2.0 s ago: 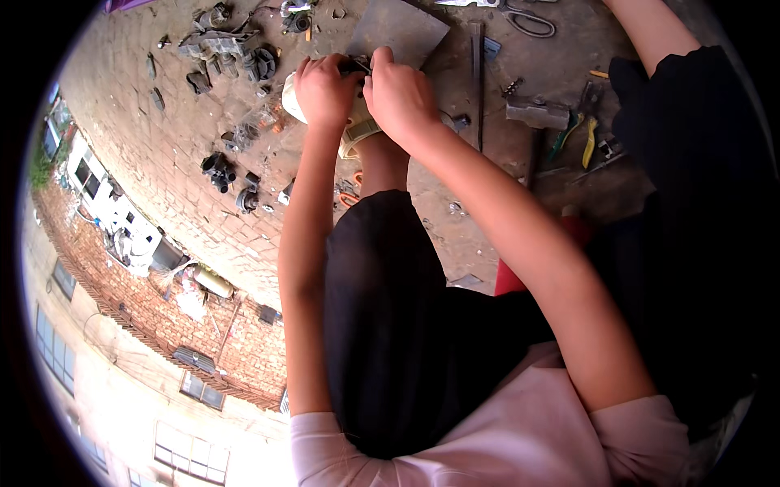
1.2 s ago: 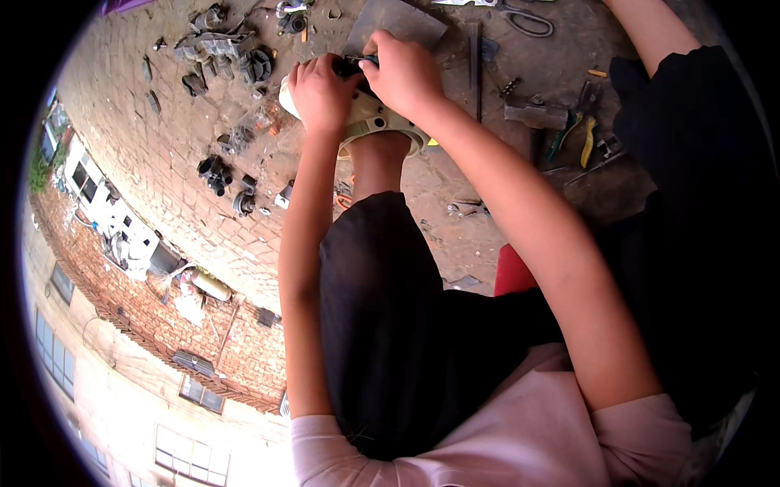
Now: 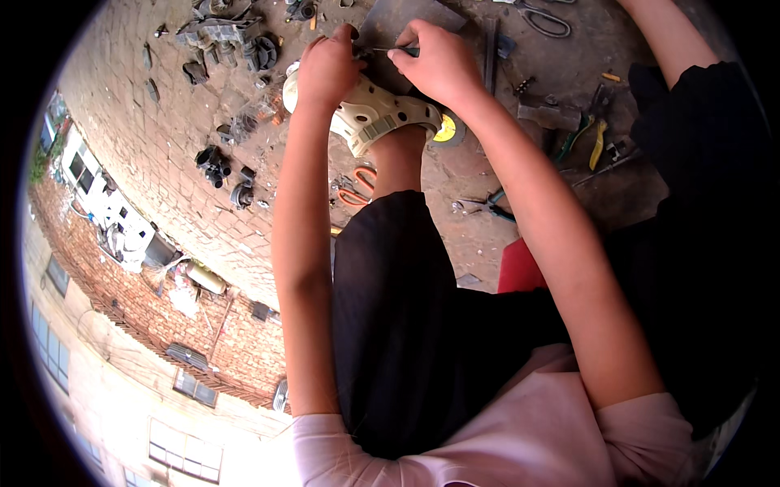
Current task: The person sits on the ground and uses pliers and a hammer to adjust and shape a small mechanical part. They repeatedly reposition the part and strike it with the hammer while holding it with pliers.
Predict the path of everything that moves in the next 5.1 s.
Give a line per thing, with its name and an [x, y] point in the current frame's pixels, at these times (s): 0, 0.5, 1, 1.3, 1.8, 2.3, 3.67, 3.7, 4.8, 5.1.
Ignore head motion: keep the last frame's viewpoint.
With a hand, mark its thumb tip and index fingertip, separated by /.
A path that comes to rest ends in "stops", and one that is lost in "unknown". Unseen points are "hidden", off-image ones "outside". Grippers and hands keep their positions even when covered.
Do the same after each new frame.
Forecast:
small cylindrical metal valve part: [358, 51] [374, 59] [364, 50] [363, 52] [366, 57] stops
green-handled screwdriver: [408, 51] [399, 57] [383, 51] [402, 49] [514, 12] [512, 11] hidden hidden [514, 12] [514, 12]
steel impact driver: [609, 166] [609, 166] [609, 166] [609, 166] [609, 166] [609, 166] [609, 166] [609, 166] [447, 198] [411, 206]
left hand: [360, 59]/[352, 48] [369, 60]/[353, 54] [359, 58]/[356, 42] [363, 62]/[356, 48] [364, 68]/[361, 49] [360, 46]/[362, 27] [381, 133]/[381, 129] [381, 135]/[381, 131] [440, 260]/[443, 260] [442, 240]/[441, 241]
right hand: [393, 52]/[408, 46] [386, 59]/[404, 48] [374, 61]/[386, 50] [388, 54]/[399, 54] [495, 24]/[524, 6] [499, 26]/[531, 25] [514, 167]/[522, 167] [523, 164]/[531, 165] [527, 152]/[536, 141] [456, 192]/[449, 176]

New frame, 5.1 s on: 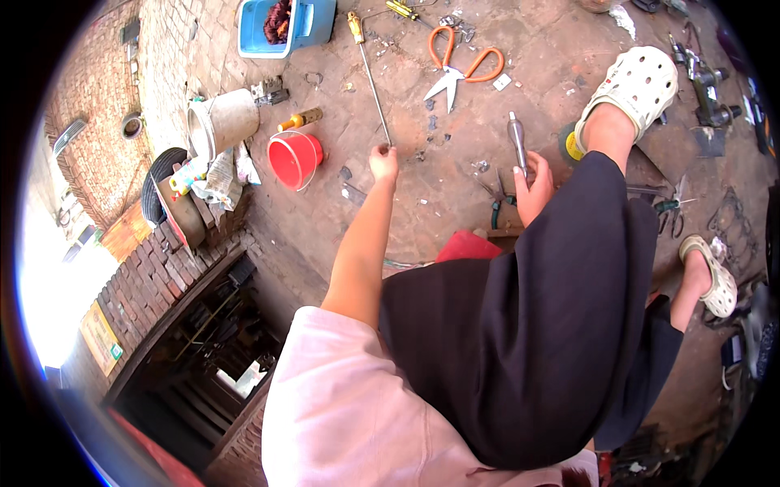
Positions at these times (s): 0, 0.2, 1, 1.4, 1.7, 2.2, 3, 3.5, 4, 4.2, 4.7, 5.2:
yellow and black screwdriver: [401, 10] [401, 10] [404, 14] [395, 16] [390, 18] [380, 20] [705, 166] [708, 152] [708, 158] stops
heavy hammer with dark handle: hidden hidden hidden [609, 240] [612, 241] [610, 243] [632, 257] [636, 253] [636, 254] [636, 254] [654, 265] [649, 260]
steel impact driver: [518, 141] [548, 124] [555, 101] [555, 101] [555, 101] [555, 101] hidden hidden hidden hidden hidden hidden
left hand: [391, 148]/[385, 146] [394, 110]/[389, 108] [435, 24]/[418, 23] [408, 31]/[391, 36] [397, 16]/[396, 22] [399, 17]/[399, 22] [679, 142]/[692, 144] [689, 138]/[696, 135] [688, 143]/[694, 136] [684, 144]/[688, 134] [690, 139]/[694, 129] [693, 143]/[698, 137]
right hand: [518, 169]/[528, 156] [555, 179]/[566, 169] [595, 236]/[596, 245] [587, 228]/[581, 239] [584, 221]/[581, 235] [580, 220]/[578, 235] [570, 209]/[571, 221] [571, 208]/[567, 214] [573, 206]/[563, 210] [573, 205]/[562, 210] [588, 207]/[575, 209] [584, 202]/[570, 205]

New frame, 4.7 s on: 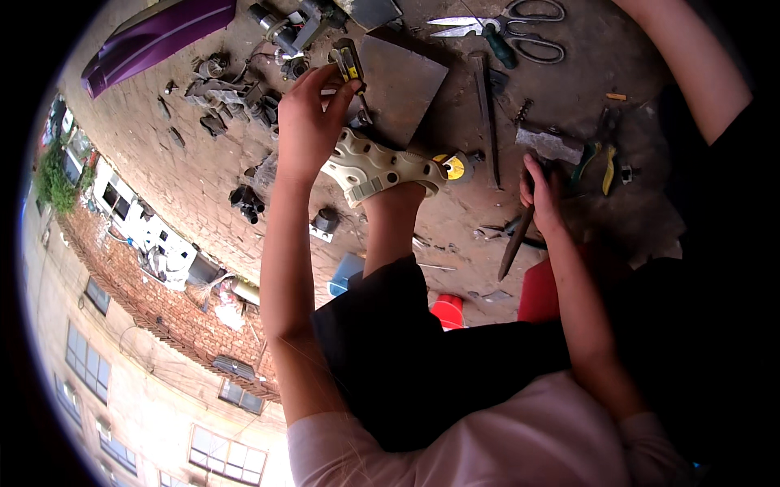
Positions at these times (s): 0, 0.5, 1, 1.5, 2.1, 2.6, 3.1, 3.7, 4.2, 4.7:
yellow and black screwdriver: [350, 67] [349, 55] [353, 58] [359, 63] [348, 83] [372, 85] [340, 122] [331, 86] [340, 88] [359, 77]
heavy hammer with dark handle: [544, 163] [541, 164] [540, 165] [540, 164] [542, 146] [475, 141] [476, 123] [493, 119] [489, 116] [491, 110]
left hand: [353, 83]/[341, 71] [356, 71]/[349, 51] [364, 74]/[354, 62] [368, 76]/[361, 68] [368, 96]/[354, 88] [383, 99]/[368, 80] [362, 121]/[353, 111] [355, 98]/[334, 95] [359, 101]/[333, 99] [375, 100]/[351, 88]
right hand: [526, 155]/[527, 172] [522, 156]/[524, 174] [522, 156]/[522, 173] [522, 155]/[522, 173] [541, 152]/[530, 162] [456, 182]/[457, 184] [473, 156]/[464, 182] [496, 146]/[480, 182] [492, 142]/[479, 174] [496, 135]/[484, 170]

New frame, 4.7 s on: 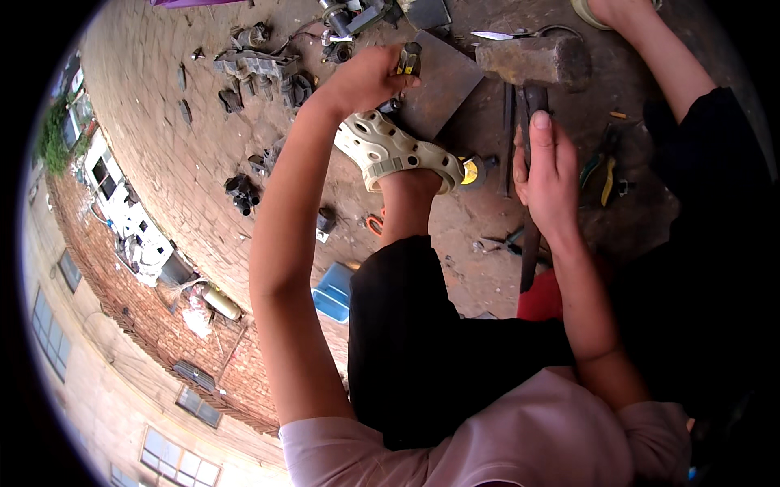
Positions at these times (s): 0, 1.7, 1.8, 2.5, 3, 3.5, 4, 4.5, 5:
yellow and black screwdriver: [408, 62] [407, 76] [424, 70] [393, 55] [370, 46] [388, 110] [410, 101] [389, 68] [392, 79]
heavy hammer with dark handle: [535, 93] [529, 92] [522, 96] [483, 115] [554, 98] [566, 92] [567, 91] [555, 95] [554, 94]
left hand: [419, 84]/[397, 71] [410, 90]/[410, 75] [419, 88]/[414, 71] [426, 100]/[427, 78] [380, 62]/[366, 44] [385, 117]/[384, 104] [405, 109]/[400, 95] [413, 74]/[404, 72] [414, 86]/[400, 84]
right hand: [539, 111]/[521, 146] [538, 108]/[518, 145] [533, 112]/[516, 149] [499, 137]/[494, 152] [560, 115]/[532, 149] [570, 107]/[544, 141] [570, 103]/[545, 137] [557, 109]/[534, 141] [555, 107]/[534, 140]

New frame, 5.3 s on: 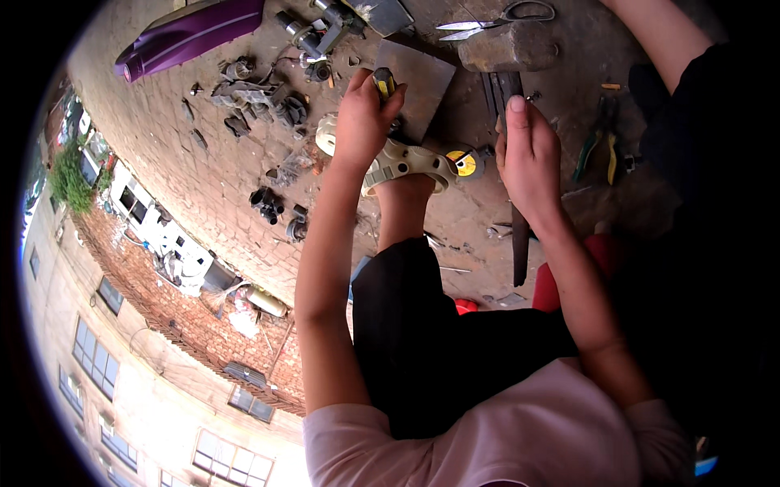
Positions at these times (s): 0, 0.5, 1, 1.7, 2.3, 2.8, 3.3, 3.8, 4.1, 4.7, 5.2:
yellow and black screwdriver: [385, 85] [377, 80] [393, 86] [379, 110] [360, 121] [362, 112] [380, 106] [389, 86] [416, 95] [424, 81] [408, 82]
heavy hammer with dark handle: [511, 79] [463, 120] [418, 111] [459, 94] [483, 75] [500, 69] [502, 67] [499, 65] [496, 57] [487, 82] [481, 84]
left hand: [404, 90]/[387, 86] [398, 82]/[383, 81] [409, 89]/[388, 83] [399, 111]/[387, 107] [383, 105]/[379, 113] [384, 96]/[385, 112] [405, 97]/[398, 105] [413, 86]/[409, 98] [434, 96]/[430, 94] [433, 91]/[417, 98] [425, 92]/[413, 99]
right hand: [513, 98]/[501, 133] [472, 131]/[467, 140] [432, 119]/[463, 127] [473, 109]/[479, 145] [496, 90]/[493, 133] [504, 87]/[498, 129] [509, 83]/[500, 123] [508, 79]/[498, 120] [508, 74]/[499, 118] [505, 96]/[495, 136] [500, 98]/[493, 138]

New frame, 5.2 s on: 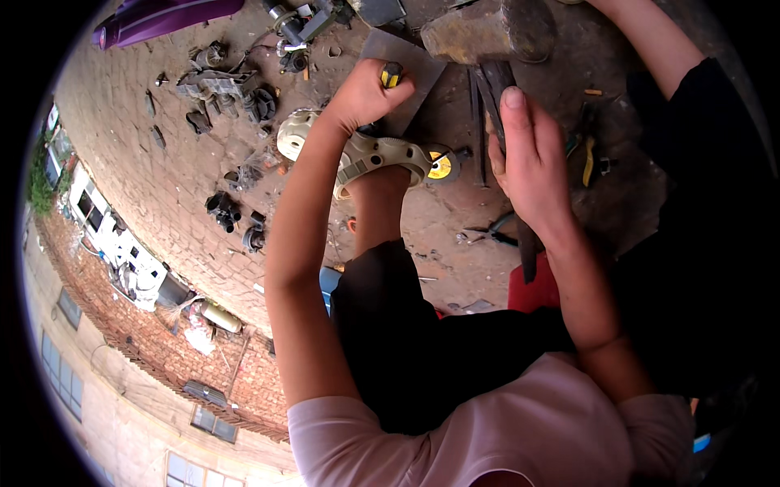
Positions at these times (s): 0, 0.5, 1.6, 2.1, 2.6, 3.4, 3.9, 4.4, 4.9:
small cylindrical metal valve part: [372, 127] hidden hidden [371, 115] outside outside outside outside outside
yellow and black screwdriver: [391, 77] [408, 92] [368, 131] [356, 118] outside outside outside outside [437, 481]
heavy hammer with dark handle: [495, 71] [428, 145] [524, 95] [526, 106] [526, 106] [526, 106] hidden hidden hidden
left hand: [408, 88]/[394, 95] [423, 109]/[419, 99] [367, 142]/[350, 129] [365, 126]/[362, 105] [428, 486]/outside outside outside outside outside
right hand: [508, 88]/[491, 131] [447, 149]/[464, 159] [517, 109]/[537, 114] [467, 127]/[493, 96] outside outside outside outside outside/[481, 483]

